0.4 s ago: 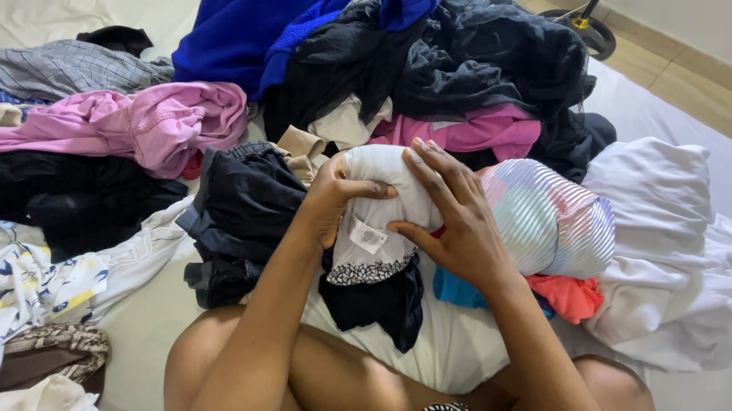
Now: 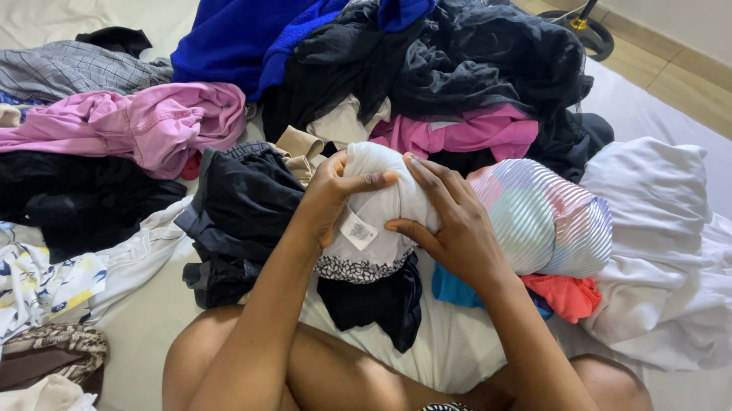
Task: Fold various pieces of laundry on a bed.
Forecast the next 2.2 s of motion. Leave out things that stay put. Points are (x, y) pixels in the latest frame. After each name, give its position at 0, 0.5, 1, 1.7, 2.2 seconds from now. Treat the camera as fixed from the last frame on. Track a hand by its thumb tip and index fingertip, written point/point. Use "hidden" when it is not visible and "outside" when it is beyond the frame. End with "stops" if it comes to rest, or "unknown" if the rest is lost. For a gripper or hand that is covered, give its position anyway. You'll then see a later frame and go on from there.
white garment with black-and-white patterned section: (377, 210) (385, 206) (396, 203) (396, 208) (386, 203)
left hand: (389, 180)/(384, 163) (404, 221)/(384, 148) (391, 238)/(391, 140) (400, 195)/(401, 147) (395, 169)/(382, 156)
right hand: (390, 228)/(409, 156) (412, 200)/(426, 158) (426, 190)/(429, 165) (448, 182)/(420, 175) (437, 186)/(412, 180)

